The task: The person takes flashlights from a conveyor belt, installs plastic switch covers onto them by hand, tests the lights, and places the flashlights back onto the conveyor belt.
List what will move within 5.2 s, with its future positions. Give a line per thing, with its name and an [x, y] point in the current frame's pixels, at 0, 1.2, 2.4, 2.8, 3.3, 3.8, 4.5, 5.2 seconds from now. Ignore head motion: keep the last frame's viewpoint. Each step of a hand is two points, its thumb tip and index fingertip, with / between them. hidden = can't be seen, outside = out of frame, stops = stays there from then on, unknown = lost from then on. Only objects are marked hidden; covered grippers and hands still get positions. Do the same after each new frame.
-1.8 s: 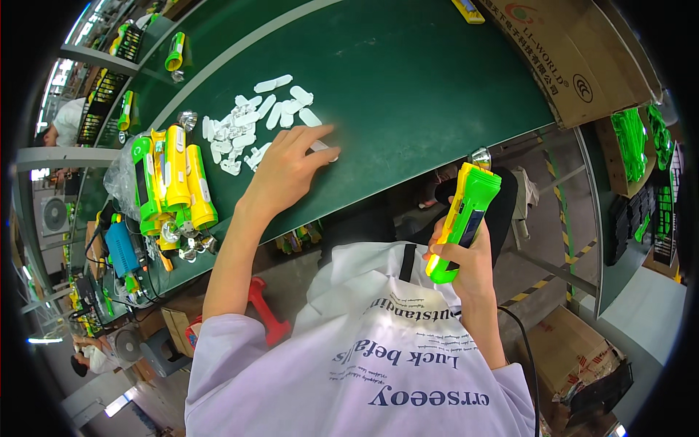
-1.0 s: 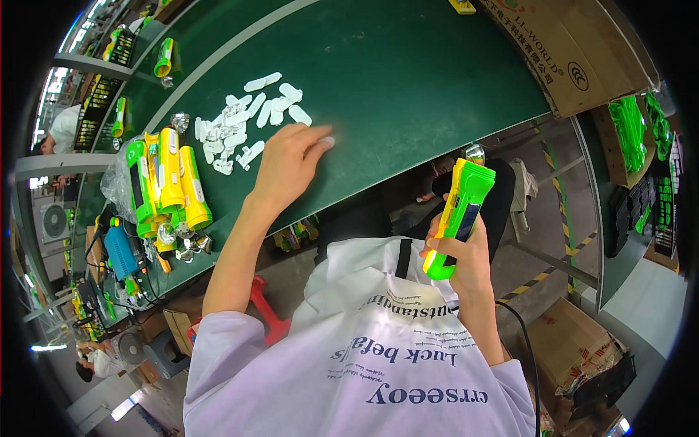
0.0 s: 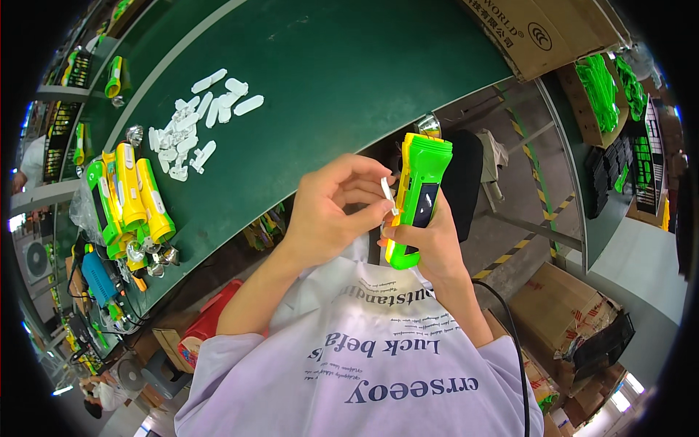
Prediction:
green and yellow flashlight: [416, 200] [426, 200] [398, 212] [420, 204] [415, 206] [411, 209] [421, 219] [417, 222]
oblong white plastic cover: [388, 194] [409, 186] [406, 207] [438, 203] [432, 200] [428, 204] [439, 221] [435, 224]
small white switch cover: hidden hidden hidden hidden hidden hidden [402, 228] [411, 215]
left hand: [383, 208]/[385, 173] [398, 202]/[402, 193] [399, 181]/[408, 176] [201, 153]/[205, 145] [204, 151]/[200, 146] [202, 149]/[199, 148] [397, 226]/[399, 210] [404, 229]/[397, 203]
right hand: [387, 232]/[399, 185] [390, 231]/[407, 180] [376, 256]/[376, 230] [416, 252]/[395, 204] [405, 258]/[385, 210] [398, 265]/[380, 218] [410, 281]/[393, 264] [402, 293]/[381, 255]

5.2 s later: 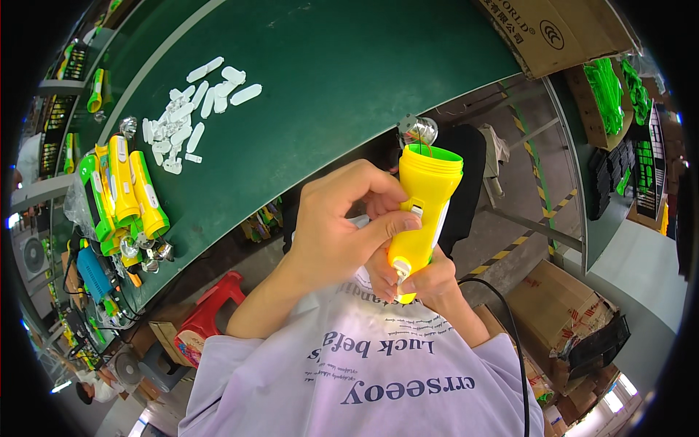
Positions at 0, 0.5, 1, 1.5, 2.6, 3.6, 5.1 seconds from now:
green and yellow flashlight: [422, 221] [403, 228] [399, 225] [393, 227] [367, 204] [334, 221] [134, 43]
oblong white plastic cover: [440, 223] [427, 228] [424, 218] [420, 221] [392, 204] hidden hidden
small white switch cover: [416, 213] [402, 221] [397, 207] [395, 210] [358, 198] hidden hidden
left hand: [407, 228]/[402, 200] [405, 220]/[414, 202] [394, 203]/[411, 193] [394, 205]/[410, 192] [353, 190]/[384, 170] [342, 281]/[328, 210] outside/[129, 7]
right hand: [404, 294]/[383, 254] [397, 303]/[370, 268] [398, 285]/[378, 258] [397, 287]/[376, 264] [377, 273]/[361, 234] [383, 247]/[375, 222] [429, 101]/[425, 94]

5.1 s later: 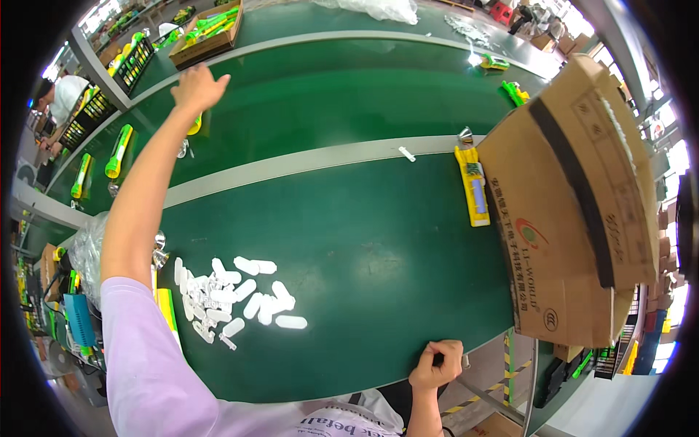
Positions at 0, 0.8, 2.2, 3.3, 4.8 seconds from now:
small white plastic piece: hidden hidden [359, 344] [276, 376] hidden
short white plastic strip: [406, 154] [406, 154] [406, 154] [406, 154] [432, 172]
left hand: [225, 78]/[201, 68] [359, 391]/[362, 386] [361, 347]/[357, 342] [279, 383]/[272, 374] [434, 413]/[430, 407]
right hand: [432, 349]/[432, 348] [457, 407]/[475, 401] [430, 414]/[438, 412] [470, 435]/[472, 433] [423, 181]/[433, 174]

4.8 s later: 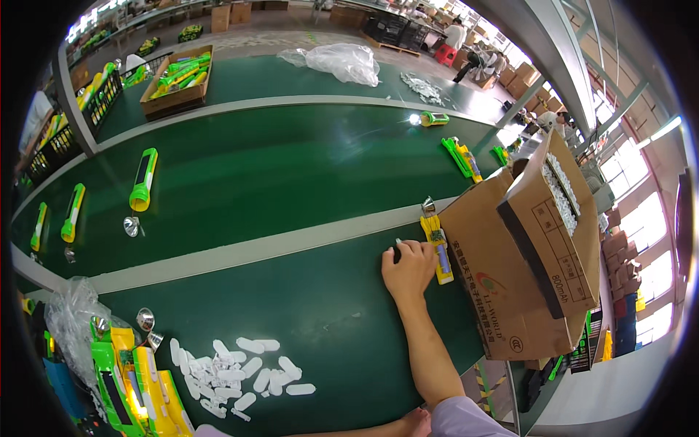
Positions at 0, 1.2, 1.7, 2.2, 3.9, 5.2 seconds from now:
green and yellow flashlight: [435, 118] [435, 118] [440, 122] hidden outside [425, 427]
short white plastic strip: [399, 243] [419, 248] stops
left hand: outside/[422, 436] [369, 125]/[360, 122] [439, 134]/[433, 114] [407, 134]/[395, 118] outside/[348, 435] outside
right hand: [391, 251]/[399, 243] [320, 286]/[331, 254] [402, 338]/[405, 319] [391, 331]/[389, 323] outside/[372, 416] [416, 427]/[413, 424]

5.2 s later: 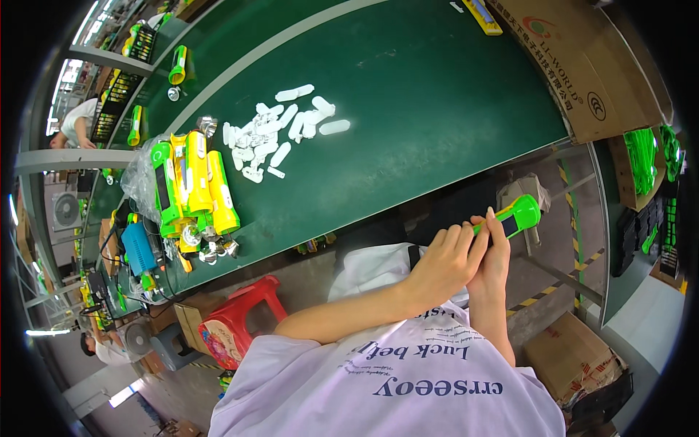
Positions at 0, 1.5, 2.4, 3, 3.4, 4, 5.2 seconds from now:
green and yellow flashlight: [500, 223] [487, 228] [475, 245] [471, 244] [469, 246] [454, 247] [462, 248]
oblong white plastic cover: [334, 127] [359, 158] [435, 208] [459, 229] [461, 227] hidden [476, 240]
left hand: [464, 257]/[481, 227] [351, 154]/[350, 151] [427, 219]/[436, 188] [456, 242]/[463, 218] [450, 244]/[455, 234] [461, 234]/[449, 227] [448, 224]/[445, 222]
right hand: [487, 216]/[485, 215] [471, 235]/[476, 211] [453, 260]/[455, 231] [444, 261]/[452, 229] [443, 267]/[448, 237] [428, 270]/[435, 244] [438, 269]/[438, 250]

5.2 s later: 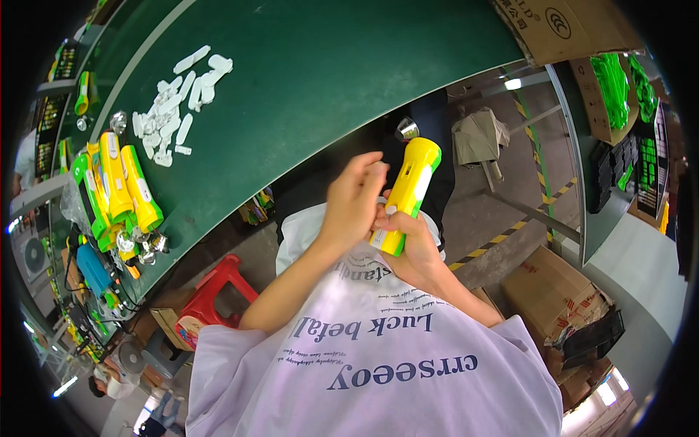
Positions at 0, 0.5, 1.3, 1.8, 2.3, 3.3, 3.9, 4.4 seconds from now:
green and yellow flashlight: [405, 196] [414, 188] [412, 174] [387, 199] [388, 206] [384, 209] [385, 203] [383, 203]
oblong white plastic cover: [423, 184] [433, 175] [432, 166] [409, 188] [408, 195] stops
left hand: [385, 169]/[383, 167] [396, 234]/[390, 208] [193, 113]/[193, 104] [363, 191]/[370, 178] [373, 191]/[378, 178] [385, 189]/[365, 124] [379, 174]/[359, 127] [376, 171]/[364, 127]
right hand: [380, 224]/[379, 201] [401, 184]/[384, 185] [403, 207]/[397, 163] [386, 257]/[361, 203] [386, 262]/[362, 215] [382, 269]/[356, 222] [381, 260]/[369, 239] [381, 257]/[364, 237]

